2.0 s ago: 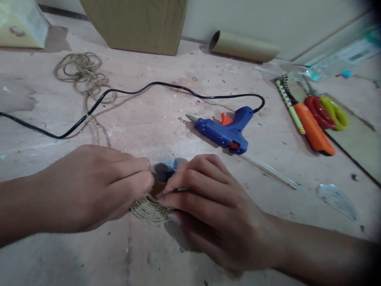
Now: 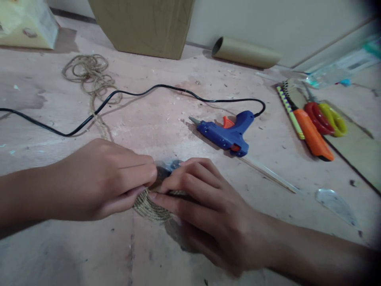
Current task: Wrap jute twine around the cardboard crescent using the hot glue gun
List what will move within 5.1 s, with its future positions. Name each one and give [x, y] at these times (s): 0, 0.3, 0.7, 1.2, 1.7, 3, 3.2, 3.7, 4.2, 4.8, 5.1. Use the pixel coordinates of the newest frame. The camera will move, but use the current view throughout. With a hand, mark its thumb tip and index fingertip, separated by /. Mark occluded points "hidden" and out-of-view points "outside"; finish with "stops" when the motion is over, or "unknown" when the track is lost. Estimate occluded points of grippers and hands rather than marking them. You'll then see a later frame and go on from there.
blue hot glue gun: [227, 136] [227, 136] [227, 136] [227, 136] [230, 135] [265, 86] [266, 128] [246, 141] [257, 160] [218, 179] [219, 178]
twine-covered cardboard crescent: [151, 207] [151, 206] [151, 201] [151, 200] [155, 206] [179, 186] [179, 186] [176, 187] [154, 188] stops
left hand: [141, 180]/[135, 192] [141, 179]/[138, 191] [139, 179]/[137, 190] [146, 185]/[137, 191] [157, 197]/[161, 179] [165, 182]/[167, 182] [164, 181]/[167, 180] [162, 187]/[168, 181] [150, 159]/[159, 156] [153, 158]/[154, 161] [153, 158]/[154, 160]
right hand: [174, 214]/[152, 203] [176, 214]/[150, 197] [175, 207]/[158, 201] [174, 206]/[159, 198] [246, 127]/[211, 125] [228, 93]/[269, 96] [225, 129]/[226, 126] [217, 143]/[216, 136] [233, 164]/[221, 151] [203, 166]/[207, 167] [205, 164]/[206, 167]

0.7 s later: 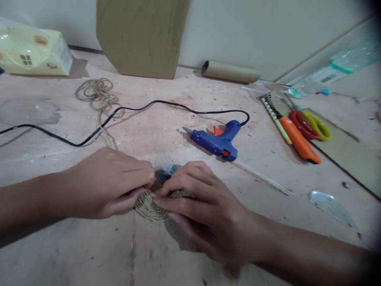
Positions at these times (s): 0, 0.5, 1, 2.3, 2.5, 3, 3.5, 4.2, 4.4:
blue hot glue gun: [218, 143] [218, 143] [218, 143] [236, 104] [242, 136] [230, 148] [237, 162] [210, 182] [211, 181]
twine-covered cardboard crescent: [151, 207] [152, 207] [156, 210] [173, 183] [174, 182] [172, 183] [154, 187] stops
left hand: [140, 183]/[138, 193] [146, 188]/[138, 194] [155, 195]/[159, 183] [162, 184]/[165, 186] [162, 184]/[166, 184] [160, 189]/[166, 185] [149, 164]/[157, 162] [151, 163]/[153, 166] [151, 163]/[153, 166]
right hand: [173, 208]/[156, 202] [172, 207]/[158, 199] [231, 135]/[202, 134] [209, 109]/[240, 111] [211, 138]/[212, 135] [207, 149]/[205, 143] [217, 165]/[209, 156] [196, 170]/[200, 171] [197, 168]/[199, 171]

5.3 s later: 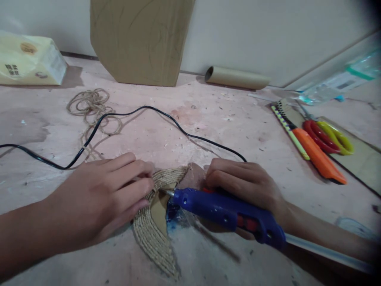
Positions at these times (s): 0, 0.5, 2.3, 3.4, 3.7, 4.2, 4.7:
blue hot glue gun: [227, 212] [233, 209] [271, 201] [216, 144] stops
twine-covered cardboard crescent: [152, 220] [153, 218] [152, 215] [168, 233] [159, 229] stops
left hand: [149, 194]/[151, 192] [149, 194]/[150, 193] [133, 194]/[151, 192] [146, 213]/[151, 221] [146, 195]/[140, 210] [141, 195]/[135, 213] [140, 195]/[134, 212]
right hand: [220, 213]/[212, 198] [221, 213]/[216, 196] [249, 205]/[231, 182] [171, 251]/[170, 221] [173, 255]/[177, 236] [173, 252]/[173, 236] [173, 252]/[171, 236]

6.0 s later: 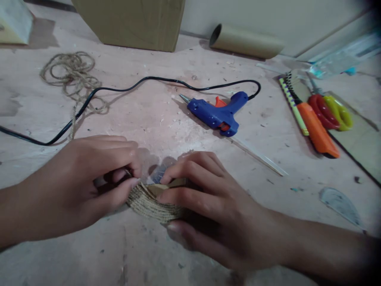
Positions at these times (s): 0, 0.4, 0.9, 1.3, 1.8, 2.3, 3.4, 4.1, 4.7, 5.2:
right hand: [168, 222]/[161, 204] [167, 221]/[159, 204] [169, 218]/[156, 201] [168, 218]/[154, 200] [168, 219]/[153, 199] [167, 219]/[151, 196] [167, 216]/[143, 190] [169, 217]/[143, 192] [169, 216]/[141, 188] [167, 215]/[144, 191]

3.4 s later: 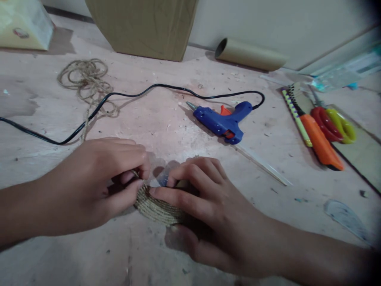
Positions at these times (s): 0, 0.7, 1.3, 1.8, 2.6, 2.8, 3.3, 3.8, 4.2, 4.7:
left hand: [137, 170]/[131, 189] [137, 171]/[130, 188] [137, 171]/[128, 189] [144, 179]/[140, 190] [142, 185]/[148, 195] [144, 191]/[152, 196] [153, 196]/[140, 198] stops
right hand: [171, 221]/[150, 193] [173, 222]/[150, 195] [173, 220]/[148, 191] [172, 220]/[151, 194] [173, 223]/[155, 195] [173, 222]/[156, 194] [175, 223]/[155, 196] [175, 221]/[154, 198] [176, 221]/[156, 200] [178, 220]/[159, 203]

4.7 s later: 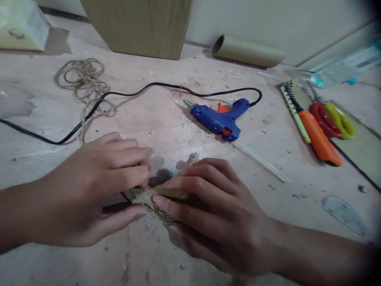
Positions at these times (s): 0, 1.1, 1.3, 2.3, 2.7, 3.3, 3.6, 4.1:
twine-covered cardboard crescent: [151, 205] [150, 201] [151, 203] [154, 211] [153, 211] [151, 209] [152, 208] [165, 211]
left hand: [148, 192]/[136, 196] [145, 196]/[139, 193] [144, 192]/[141, 193] [142, 192]/[134, 200] [142, 192]/[135, 202] [138, 189]/[133, 201] [143, 185]/[137, 200] [151, 189]/[153, 197]
right hand: [175, 216]/[156, 201] [173, 216]/[153, 199] [178, 220]/[157, 206] [181, 225]/[145, 201] [181, 225]/[145, 199] [178, 225]/[151, 201] [180, 226]/[154, 205] [179, 241]/[152, 225]

